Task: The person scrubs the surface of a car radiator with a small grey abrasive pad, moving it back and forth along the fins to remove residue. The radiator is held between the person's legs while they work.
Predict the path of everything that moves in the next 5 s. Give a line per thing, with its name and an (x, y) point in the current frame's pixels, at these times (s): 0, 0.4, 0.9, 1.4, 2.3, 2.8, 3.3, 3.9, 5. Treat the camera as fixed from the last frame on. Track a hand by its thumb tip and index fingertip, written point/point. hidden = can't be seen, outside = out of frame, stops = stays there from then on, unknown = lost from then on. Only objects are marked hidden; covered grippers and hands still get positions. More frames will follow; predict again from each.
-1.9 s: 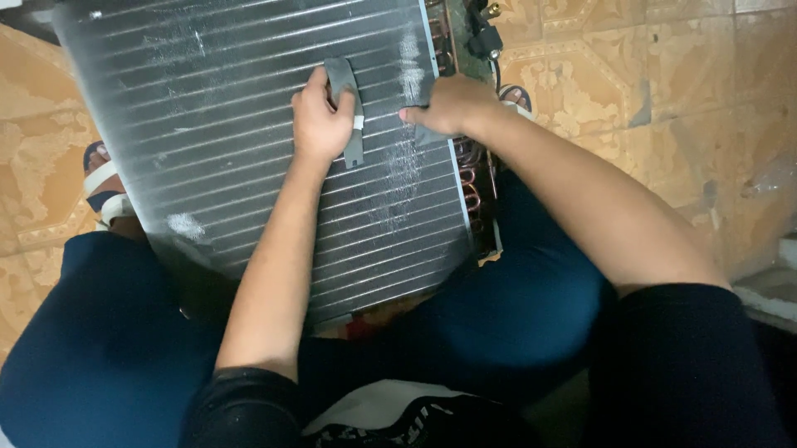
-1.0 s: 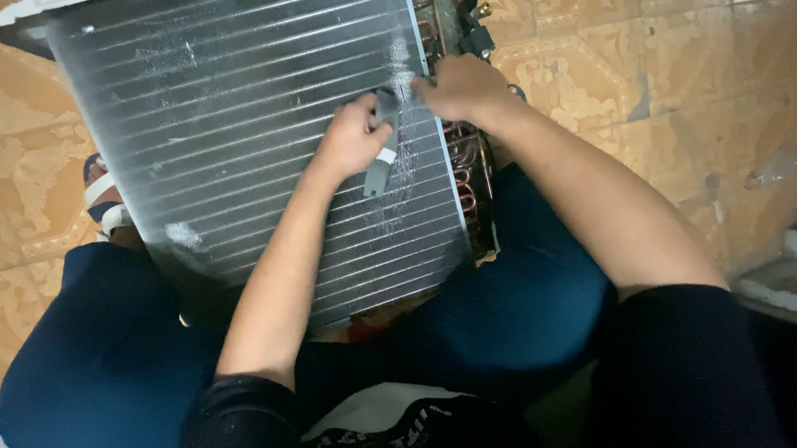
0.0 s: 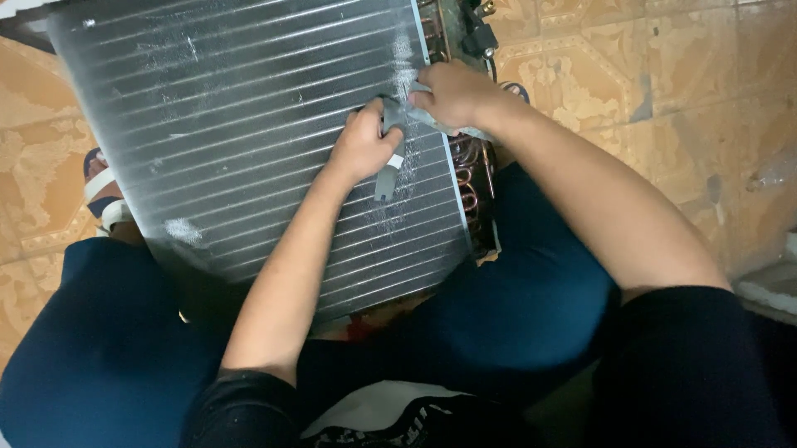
flat grey tool with white label: (392, 148) (395, 153) (397, 156) (400, 159) stops
right hand: (417, 98)/(423, 91) (418, 105)/(427, 100) (419, 106)/(428, 104) (419, 106)/(430, 106) (419, 106)/(428, 103) (417, 105)/(426, 105) (421, 105)/(429, 105) (418, 103)/(427, 105) (419, 104)/(430, 112)

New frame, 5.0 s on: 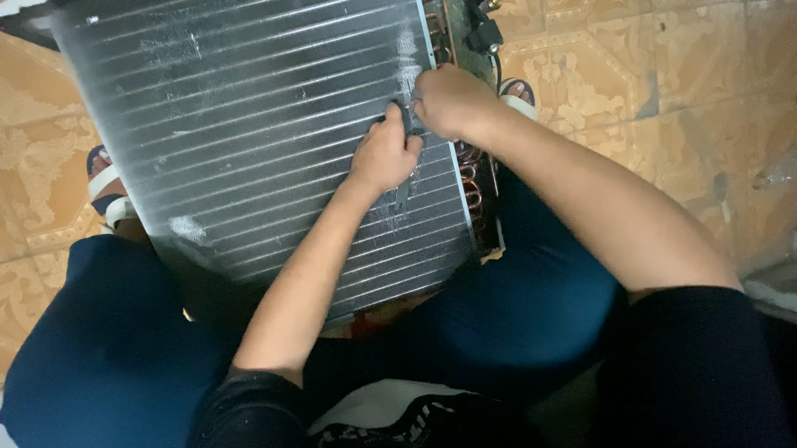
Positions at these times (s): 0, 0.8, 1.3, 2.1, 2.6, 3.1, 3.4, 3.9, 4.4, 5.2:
flat grey scraper piece: (420, 115) (415, 111) (418, 109) (417, 115) (417, 112) (417, 112) (417, 111) (420, 102) (415, 95) (415, 96)
left hand: (408, 141)/(395, 123) (412, 144)/(398, 120) (410, 143)/(396, 122) (410, 145)/(396, 123) (408, 143)/(398, 124) (409, 143)/(396, 123) (410, 143)/(396, 120) (409, 141)/(393, 120) (410, 136)/(390, 109) (408, 136)/(388, 108)

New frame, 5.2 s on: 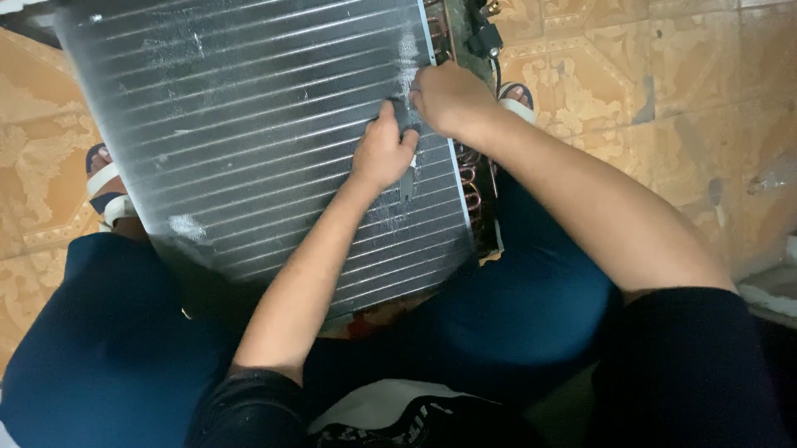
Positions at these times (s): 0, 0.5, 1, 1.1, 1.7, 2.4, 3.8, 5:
flat grey tool with white label: (408, 152) (409, 150) (408, 148) (405, 146) (365, 119) (370, 122) (391, 139) (392, 140)
flat grey scraper piece: (415, 97) (411, 99) (412, 80) (416, 73) (428, 119) (439, 141) (417, 98) (415, 95)
left hand: (407, 136)/(387, 109) (407, 135)/(390, 112) (408, 132)/(391, 112) (406, 130)/(395, 111) (367, 112)/(333, 61) (367, 114)/(357, 70) (389, 128)/(381, 86) (396, 126)/(388, 88)
right hand: (418, 94)/(426, 97) (423, 102)/(428, 98) (414, 76)/(424, 79) (420, 74)/(421, 68) (413, 85)/(435, 117) (413, 121)/(450, 120) (415, 95)/(424, 83) (409, 91)/(422, 85)

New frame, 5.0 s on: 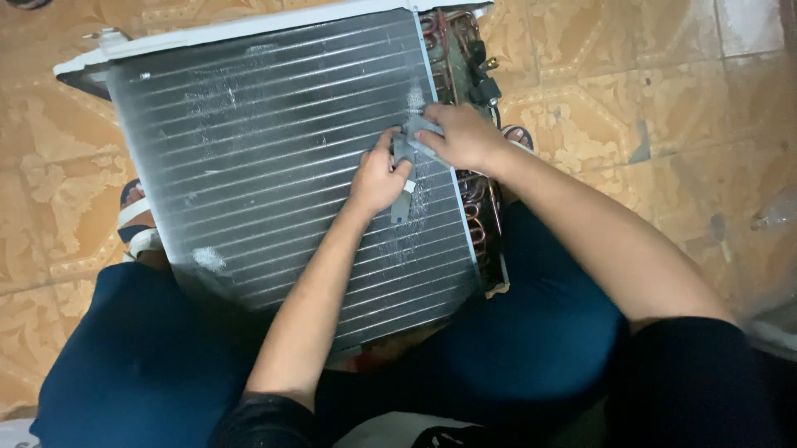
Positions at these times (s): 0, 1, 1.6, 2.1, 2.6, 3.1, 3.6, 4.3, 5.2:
flat grey tool with white label: (403, 177) (402, 175) (400, 176) (402, 174) (403, 174) (410, 175) (391, 159) (397, 166) (402, 168)
flat grey scraper piece: (425, 137) (452, 157) (452, 188) (443, 161) (433, 146) (429, 142) (440, 116) (431, 126) (427, 129)
left hand: (407, 164)/(400, 131) (402, 164)/(396, 128) (401, 165)/(394, 129) (402, 163)/(395, 127) (406, 163)/(397, 127) (411, 163)/(398, 130) (384, 151)/(377, 110) (401, 155)/(389, 123) (403, 157)/(395, 126)
right hand: (419, 133)/(430, 128) (448, 127)/(461, 143) (441, 164)/(424, 152) (439, 144)/(432, 128) (433, 140)/(437, 136) (427, 142)/(432, 137) (441, 115)/(452, 125) (432, 132)/(442, 120) (427, 137)/(439, 129)

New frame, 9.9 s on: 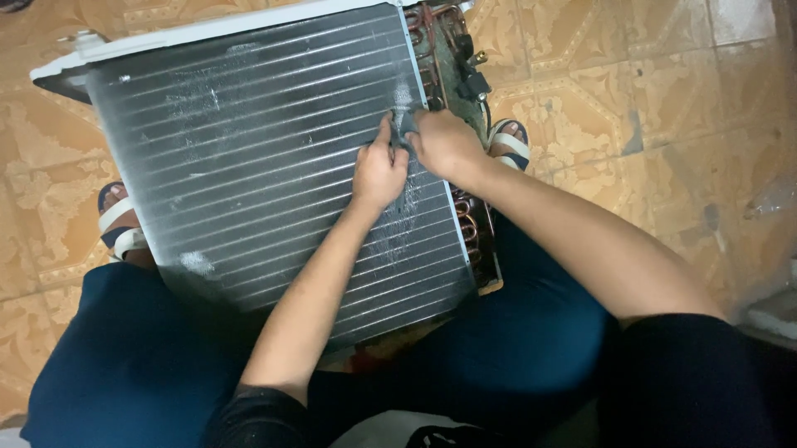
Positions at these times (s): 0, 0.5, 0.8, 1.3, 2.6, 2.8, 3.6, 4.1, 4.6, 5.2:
flat grey scraper piece: (410, 128) (412, 121) (411, 122) (409, 124) (409, 117) stops
right hand: (417, 135)/(423, 135) (420, 128)/(425, 121) (418, 132)/(425, 124) (415, 131)/(424, 125) (416, 124)/(422, 119) (413, 129)/(420, 125) (411, 127)/(418, 122) (417, 122)/(423, 115) (414, 126)/(421, 122) (412, 125)/(420, 122)

